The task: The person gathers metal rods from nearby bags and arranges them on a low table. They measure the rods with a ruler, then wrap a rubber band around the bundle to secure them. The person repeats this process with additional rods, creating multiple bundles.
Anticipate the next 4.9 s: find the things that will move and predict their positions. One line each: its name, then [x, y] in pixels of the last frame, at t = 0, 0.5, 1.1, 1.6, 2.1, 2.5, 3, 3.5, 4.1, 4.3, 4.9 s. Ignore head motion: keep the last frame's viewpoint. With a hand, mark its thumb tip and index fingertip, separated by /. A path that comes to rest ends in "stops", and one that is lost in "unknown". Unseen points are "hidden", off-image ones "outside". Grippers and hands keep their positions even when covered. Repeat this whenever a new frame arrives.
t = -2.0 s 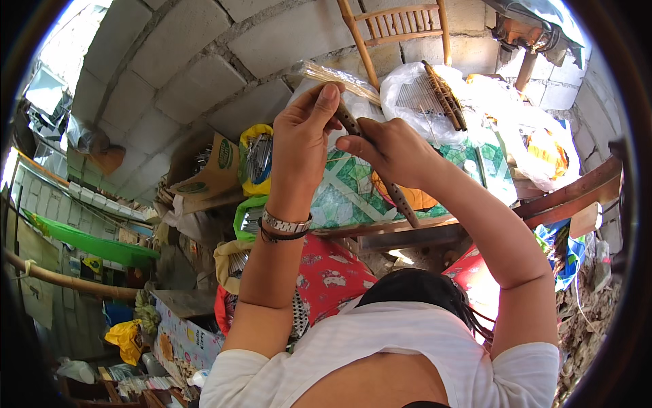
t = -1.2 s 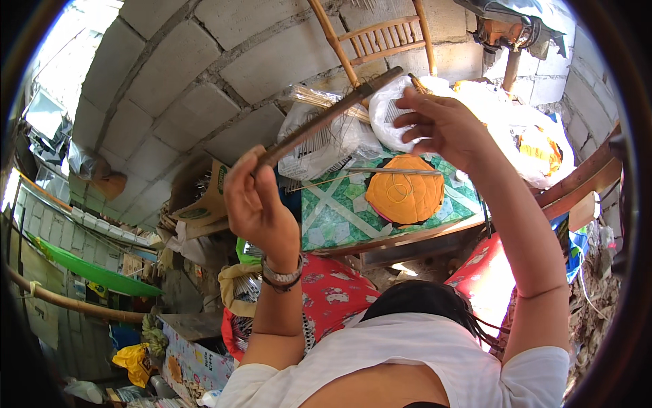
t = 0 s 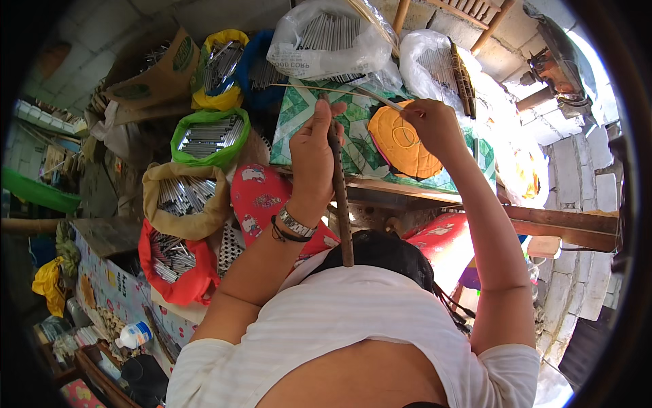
brown perforated wooden strip: [339, 189] [334, 207] [355, 191] [357, 202] [358, 204] [358, 203] [364, 203] [365, 204] [372, 207] [370, 206] [376, 212]
shiny metal rod: [395, 106] [405, 104] [364, 192] [366, 204] [367, 206] [368, 207] [375, 207] [372, 209] [382, 212] [378, 213] [385, 218]
green rubber band: [403, 138] [403, 138] [403, 138] [403, 138] [402, 135] [431, 113] [400, 189] [406, 201] [415, 216] [419, 198] [414, 175]
left hand: [322, 103]/[347, 112] [318, 158]/[341, 165] [353, 138]/[372, 156] [369, 157]/[378, 175] [372, 161]/[378, 179] [371, 161]/[375, 181] [381, 161]/[390, 175] [381, 162]/[384, 182] [397, 172]/[395, 188] [393, 169]/[395, 183] [403, 180]/[402, 189]
right hand: [403, 113]/[405, 104] [426, 114]/[428, 112] [365, 206]/[360, 200] [366, 221]/[360, 217] [408, 135]/[409, 134] [442, 106]/[437, 106] [410, 168]/[406, 171] [454, 164]/[418, 169] [398, 213]/[397, 226] [409, 177]/[396, 193] [417, 165]/[402, 171]

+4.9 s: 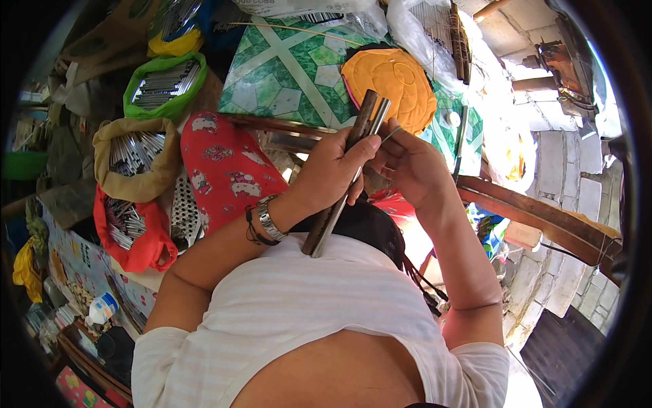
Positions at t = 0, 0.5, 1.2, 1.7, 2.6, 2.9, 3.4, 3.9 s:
brown perforated wooden strip: [340, 173] [348, 174] [352, 179] [358, 182] [344, 178] [341, 175] [334, 171] [362, 187]
shiny metal rod: [352, 178] [362, 181] [362, 186] [368, 190] [357, 182] [353, 179] [350, 175] [374, 193]
green rubber band: [390, 135] [435, 111] [416, 114] [411, 137] [387, 113] [380, 110] [374, 112] [414, 139]
left hand: [376, 139]/[375, 150] [384, 144]/[384, 165] [384, 147]/[386, 176] [397, 164]/[392, 191] [375, 145]/[376, 174] [369, 139]/[372, 168] [361, 138]/[365, 167] [402, 172]/[389, 190]
right hand: [395, 123]/[376, 127] [420, 99]/[404, 95] [400, 128]/[389, 109] [403, 149]/[392, 142] [397, 113]/[394, 102] [396, 123]/[396, 120] [422, 124]/[420, 138] [395, 115]/[401, 120]

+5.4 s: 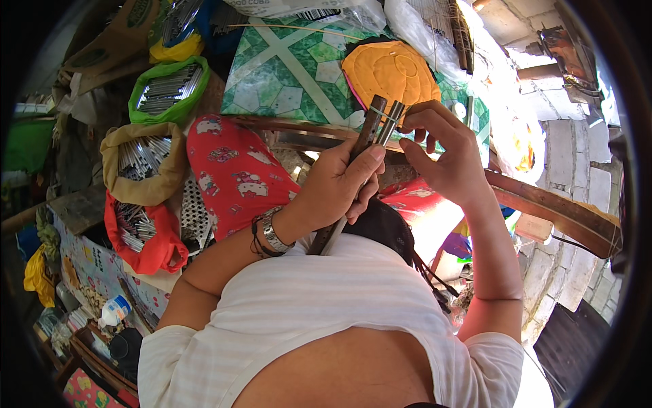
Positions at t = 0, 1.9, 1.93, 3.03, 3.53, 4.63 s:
brown perforated wooden strip: [347, 174] [362, 182] [359, 182] [366, 182] [349, 174] [339, 169]
shiny metal rod: [362, 180] [375, 187] [373, 187] [379, 187] [365, 179] [356, 172]
green rubber band: [384, 115] [408, 130] [406, 129] [411, 136] [386, 121] [371, 111]
left hand: [379, 146]/[378, 173] [399, 162]/[392, 186] [396, 159]/[390, 184] [405, 163]/[392, 184] [380, 146]/[378, 173] [367, 139]/[371, 169]
right hand: [406, 143]/[413, 134] [410, 133]/[406, 133] [409, 134]/[407, 136] [399, 102]/[405, 115] [399, 144]/[404, 133] [427, 133]/[417, 146]

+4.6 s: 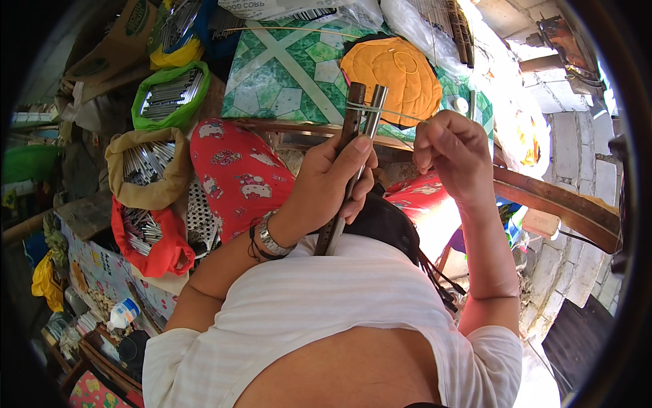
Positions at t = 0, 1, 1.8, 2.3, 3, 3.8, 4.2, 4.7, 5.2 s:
brown perforated wooden strip: [339, 169] [367, 182] [361, 183] [364, 184] [346, 176] [345, 178] [323, 110] [326, 98] [328, 109]
shiny metal rod: [357, 171] [377, 185] [373, 187] [376, 189] [363, 179] [363, 182] [337, 106] [340, 94] [342, 103]
green rubber band: [369, 109] [407, 129] [403, 132] [401, 134] [373, 117] [376, 120] [309, 21] [296, 18] [286, 33]
left hand: [366, 138]/[372, 168] [404, 158]/[387, 175] [397, 160]/[386, 179] [398, 163]/[388, 183] [375, 147]/[376, 174] [371, 135]/[379, 172] [321, 39]/[344, 69] [294, 38]/[333, 57] [329, 125]/[359, 97]
right hand: [426, 129]/[418, 143] [400, 98]/[401, 108] [390, 122]/[390, 116] [416, 130]/[397, 111] [389, 122]/[380, 130] [393, 114]/[378, 125] [377, 116]/[333, 152] [360, 132]/[342, 177] [365, 132]/[351, 177]

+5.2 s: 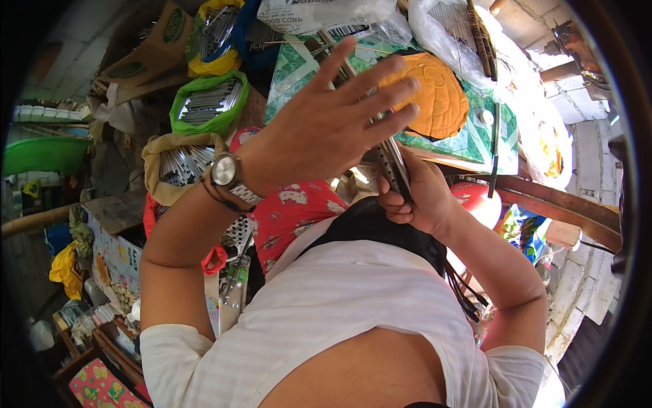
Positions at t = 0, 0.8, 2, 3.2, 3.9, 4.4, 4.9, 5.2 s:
brown perforated wooden strip: [365, 120] [320, 114] [344, 79] [349, 91] [371, 97] [371, 93] [373, 90] [355, 91]
shiny metal rod: [377, 115] [326, 104] [343, 71] [349, 81] [368, 85] [368, 87] [370, 83] [354, 79]
green rubber band: [325, 48] [248, 74] [271, 107] [266, 93] [292, 118] [282, 109] [272, 99] [266, 93]
yellow rubber band: [434, 78] [436, 77] [461, 88] [467, 101] [433, 88] [422, 71] [425, 66] [436, 94]
left hand: [366, 134]/[394, 110] [339, 125]/[344, 114] [372, 80]/[358, 64] [375, 91]/[366, 79] [393, 99]/[383, 90] [400, 89]/[389, 96] [399, 82]/[386, 86] [379, 92]/[376, 81]
right hand: [398, 143]/[385, 184] [434, 81]/[435, 77] [473, 64]/[430, 38] [450, 114]/[452, 68] [425, 124]/[433, 109] [433, 114]/[438, 106] [455, 79]/[450, 82] [450, 72]/[448, 77]

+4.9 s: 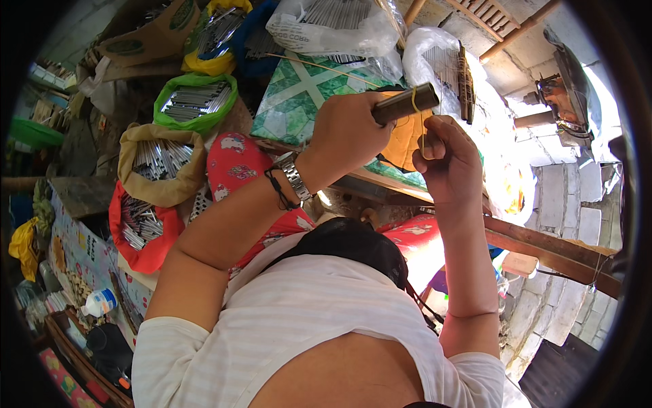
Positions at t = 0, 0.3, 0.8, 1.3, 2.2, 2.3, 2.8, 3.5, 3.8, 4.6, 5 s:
brown perforated wooden strip: [362, 119] [345, 117] [337, 118] [344, 102] [388, 131] [388, 137] [393, 127] [398, 124] [395, 133] [420, 149] [417, 149]
shiny metal rod: [360, 112] [346, 106] [337, 108] [349, 105] [379, 141] [380, 146] [387, 136] [392, 135] [385, 141] [409, 154] [408, 154]
green rubber band: [267, 110] [263, 103] [261, 111] [319, 137] [436, 205] [438, 204] [448, 172] [452, 173] [430, 191] hidden hidden
yellow rubber band: [418, 107] [420, 132] [402, 90] [386, 59] [329, 84] [327, 86] [326, 82] [323, 71] [350, 74] [396, 94] [396, 93]
left hand: [387, 115]/[374, 117] [366, 122]/[367, 111] [362, 116]/[357, 112] [372, 96]/[357, 91] [298, 66]/[310, 63] [311, 79]/[328, 68] [316, 82]/[323, 72] [318, 76]/[318, 63] [350, 77]/[349, 70] [420, 164]/[423, 165] [419, 164]/[421, 165]
right hand: [439, 121]/[434, 123] [434, 114]/[432, 118] [416, 124]/[417, 122] [363, 171]/[365, 168] [436, 184]/[420, 188] [437, 184]/[422, 185] [437, 187]/[446, 151] [443, 194]/[452, 158] [428, 187]/[421, 178] [423, 176]/[425, 171] [423, 173]/[423, 169]

